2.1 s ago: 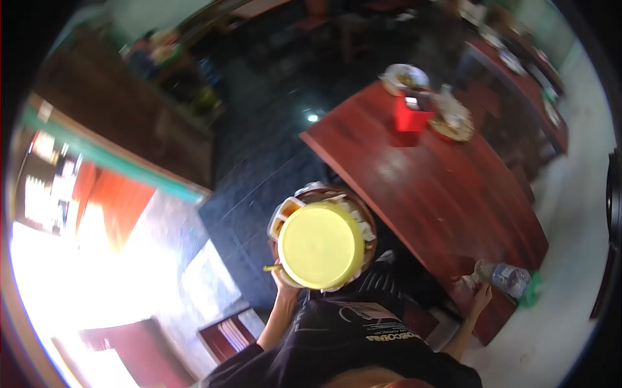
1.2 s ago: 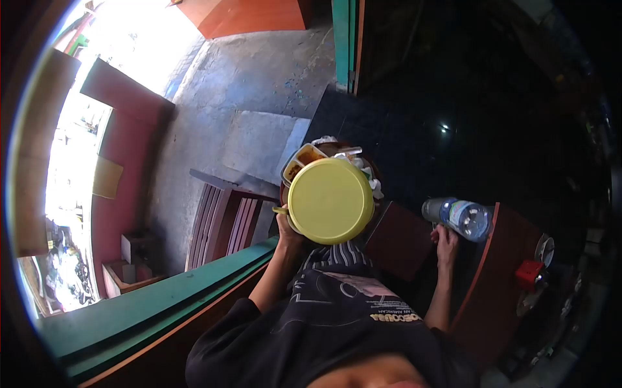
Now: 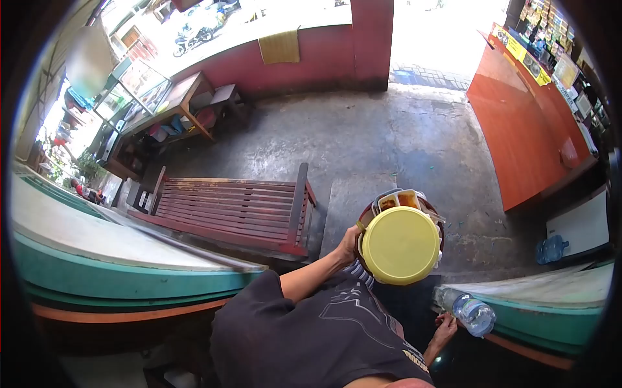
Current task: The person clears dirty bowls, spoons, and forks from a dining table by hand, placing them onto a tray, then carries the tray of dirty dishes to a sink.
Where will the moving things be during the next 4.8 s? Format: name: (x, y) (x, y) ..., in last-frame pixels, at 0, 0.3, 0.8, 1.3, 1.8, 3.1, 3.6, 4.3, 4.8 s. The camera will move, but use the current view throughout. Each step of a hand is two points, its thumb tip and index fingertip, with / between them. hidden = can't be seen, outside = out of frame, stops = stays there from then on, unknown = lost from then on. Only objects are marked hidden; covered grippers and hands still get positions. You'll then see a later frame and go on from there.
yellow plastic plate: (400, 244) (444, 206) (489, 189) (519, 194) (551, 216) (588, 198) (587, 186) (593, 182) (598, 180)
clear plastic water bottle: (472, 313) (496, 277) (524, 232) (536, 244) (553, 260) (586, 217) (588, 201) (598, 201) (605, 199)
glass mugs with green straw: (446, 299) (470, 270) (506, 232) (527, 234) (548, 251) hidden (585, 199) (595, 198) (603, 198)
white divided sauce dish: (398, 200) (440, 166) (485, 161) (523, 174) (557, 203) (587, 184) (587, 174) (593, 173) (598, 171)
crumpled tissues with green wrapper: hidden hidden hidden (533, 199) (559, 227) (592, 200) (591, 190) (596, 187) (601, 187)
left hand: (367, 224)/(377, 227) (416, 186)/(421, 190) (467, 177)/(469, 180) (510, 175)/(513, 180) (550, 200)/(551, 204) (586, 188)/(585, 186) (586, 176)/(584, 175) (591, 170)/(591, 173) (597, 173)/(597, 174)
right hand: (449, 311)/(443, 315) (473, 281)/(468, 284) (510, 237)/(507, 239) (528, 241)/(524, 243) (548, 257)/(545, 258) (584, 218)/(582, 220) (586, 200)/(584, 202) (595, 199)/(594, 199) (603, 198)/(602, 199)

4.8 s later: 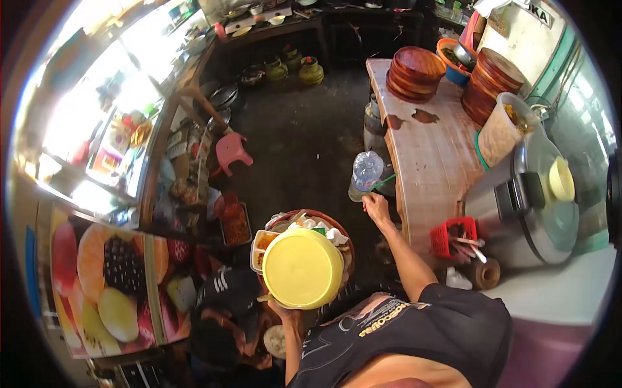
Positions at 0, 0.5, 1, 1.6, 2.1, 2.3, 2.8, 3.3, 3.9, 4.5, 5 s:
yellow plastic plate: (302, 269) (291, 127) (308, 49) (353, 26) (402, 23) (418, 23) (444, 23) (460, 26) (465, 34) (475, 41) (484, 32)
clear plastic water bottle: (366, 172) (354, 83) (358, 32) (393, 25) (434, 26) (447, 24) (468, 19) stops
glass mugs with green straw: (361, 191) (353, 108) (354, 51) (387, 40) (428, 38) (443, 36) (465, 30) stops
white divided sauce dish: (261, 249) (265, 106) (295, 35) (353, 14) (402, 14) (417, 15) (443, 17) (454, 20) (456, 27) (466, 34) (473, 35)
crumpled tissues with green wrapper: (326, 232) (310, 103) (327, 41) (371, 24) (416, 22) (430, 22) (455, 23) (465, 25) (467, 33) (476, 38) (478, 40)
left hand: (276, 289)/(281, 281) (268, 130)/(272, 128) (302, 47)/(300, 48) (345, 17)/(348, 19) (393, 13)/(397, 16) (409, 13)/(412, 16) (435, 13)/(438, 18) (451, 18)/(453, 21) (456, 27)/(459, 30) (466, 35)/(469, 37) (473, 35)/(476, 39)
right hand: (365, 197)/(365, 203) (357, 112)/(359, 118) (357, 53)/(357, 58) (388, 43)/(386, 46) (429, 42)/(427, 43) (444, 39)/(443, 41) (467, 32)/(467, 34) (466, 28)/(468, 30) (463, 29)/(464, 31) (478, 28)/(478, 29) (486, 29)/(485, 30)

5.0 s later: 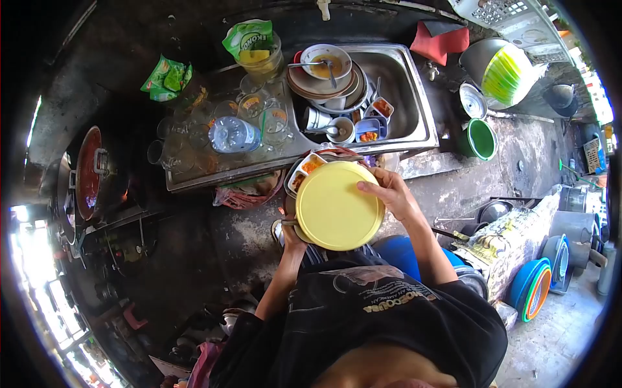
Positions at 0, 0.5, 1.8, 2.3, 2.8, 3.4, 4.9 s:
yellow plastic plate: (339, 206) (410, 77) (378, 82) stops
white divided sauce dish: (306, 171) (312, 162) (305, 162) (334, 89) (363, 94) (371, 100) (375, 105)
white cup: hidden (360, 197) (364, 187) (363, 189) (362, 191) (361, 194) (411, 121)
metal spoon and fork: hidden (327, 134) (343, 134) (323, 140) (331, 137) stops
crumpled tissues with green wrapper: (331, 179) (351, 163) hidden (347, 146) (350, 154) stops
scalloped paper liner with bones: hidden (335, 182) (337, 178) (321, 170) (323, 168) (322, 169) (337, 178)
left hand: (285, 209)/(305, 205) (288, 199)/(303, 195) (290, 194)/(301, 195) (292, 193)/(305, 189) (294, 190)/(309, 186) (287, 193)/(307, 186) (286, 193)/(306, 184)
right hand: (363, 184)/(358, 177) (421, 83)/(415, 75) (321, 171)/(291, 148) (336, 107)/(333, 73) (361, 107)/(369, 84) (376, 118)/(380, 105) (420, 116)/(427, 120)

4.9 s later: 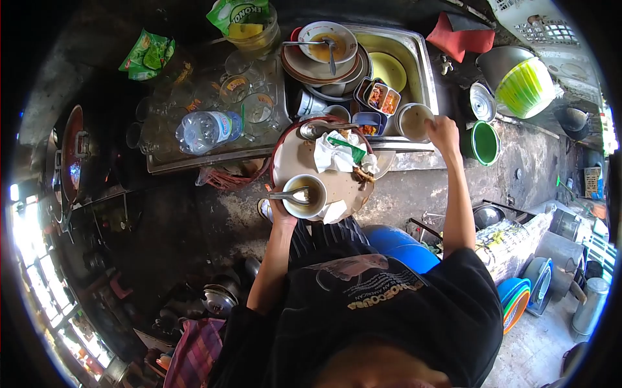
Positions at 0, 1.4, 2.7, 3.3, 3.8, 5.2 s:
white cup: (415, 122) (400, 111) stops
white cup with spoon: (304, 196) (305, 195) (356, 112) stops
crumpled tissues with green wrapper: (340, 151) (335, 154) (300, 183) (251, 208) (232, 155) (236, 161)
small folded white tissue: (334, 211) (333, 211) (304, 249) (263, 270) (244, 258) (221, 239)
scalloped paper liner with bones: (324, 175) (320, 173) (284, 211) (240, 239) (225, 237) (216, 220)
round wooden plate: (324, 169) (320, 168) (284, 207) (240, 238) (224, 236) (216, 218)
left hand: (268, 187)/(290, 177) (271, 184)/(289, 179) (254, 237)/(260, 226) (225, 267)/(227, 262) (214, 263)/(215, 256) (210, 243)/(209, 237)
right hand: (426, 120)/(434, 125) (331, 135)/(326, 127) (294, 185)/(298, 171) (250, 202)/(244, 203) (228, 154)/(237, 142) (222, 230)/(217, 227)

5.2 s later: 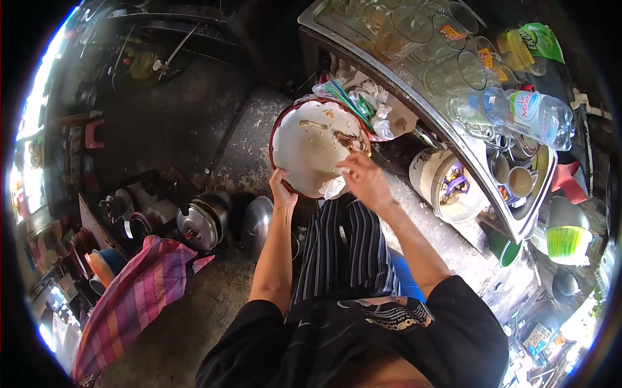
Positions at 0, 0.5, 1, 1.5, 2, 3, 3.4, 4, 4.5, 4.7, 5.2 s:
small folded white tissue: (334, 186) (378, 122) (394, 121) hidden hidden hidden hidden hidden hidden hidden hidden
scalloped paper liner with bones: (318, 150) (317, 156) (353, 171) (405, 185) (441, 195) (373, 114) (379, 116) (379, 111) (378, 102) stops
round wooden plate: (319, 148) (317, 153) (350, 168) (405, 187) (419, 201) (306, 192) (303, 181) (315, 165) (321, 161) (324, 165) (309, 176)
round wooden plate: hidden hidden hidden hidden hidden (292, 138) (283, 132) (290, 120) (293, 108) (280, 120) (263, 135)
left hand: (285, 171)/(288, 163) (279, 176)/(284, 166) (311, 179)/(316, 174) (376, 180)/(381, 166) (400, 184)/(402, 174) (266, 217)/(271, 208) (269, 210)/(272, 197) (279, 196)/(281, 185) (271, 186)/(282, 170) (261, 179)/(281, 166) (253, 186)/(278, 172)
right hand: (344, 175)/(341, 167) (389, 129)/(388, 124) (392, 143)/(393, 137) (447, 180)/(450, 179) (474, 207)/(473, 208) (369, 110)/(368, 90) (363, 85)/(371, 83) (359, 97)/(360, 84) (366, 127)/(366, 109) (374, 131)/(372, 112) (352, 133)/(343, 115)

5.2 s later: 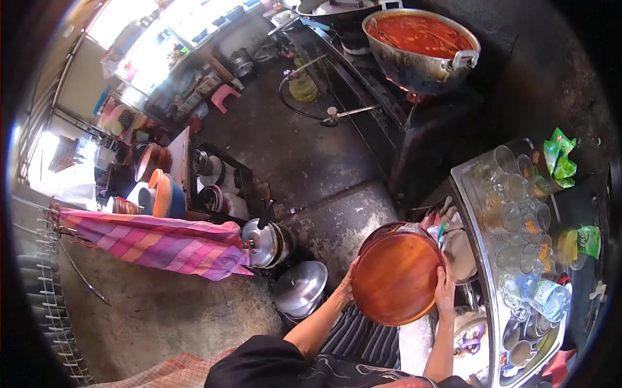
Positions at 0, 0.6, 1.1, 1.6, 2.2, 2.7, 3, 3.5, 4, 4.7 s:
round wooden plate: (398, 277) (399, 273) (436, 309) (440, 282) (388, 242) (383, 235) (368, 231) (395, 247) (423, 264) hidden
round wooden plate: (384, 231) (384, 240) (384, 248) (400, 264) (409, 278) (400, 267) (394, 266) (410, 268) (444, 313) (448, 263)
scalloped paper liner with clear plastic wrap: hidden hidden (385, 254) (399, 271) (412, 276) (440, 275) (458, 257) stops
wooden plate with liner, tissues and scraps: hidden hidden hidden hidden hidden hidden hidden (386, 230) (387, 249) (410, 283)
left hand: (355, 258)/(374, 261) (352, 272)/(370, 269) (345, 254)/(354, 249) (355, 259)/(366, 252) (374, 271)/(377, 270) (371, 266)/(370, 265) (356, 263)/(365, 257) (365, 246)/(379, 246) (350, 236)/(362, 234) (376, 253)/(385, 257)
right hand: (443, 267)/(444, 253) (446, 266)/(450, 254) (477, 310)/(477, 305) (456, 278)/(459, 272) (443, 291)/(449, 286) (470, 282)/(472, 281) (478, 276)/(483, 278) (449, 271)/(450, 270) (470, 324)/(470, 322) (455, 285)/(450, 286)

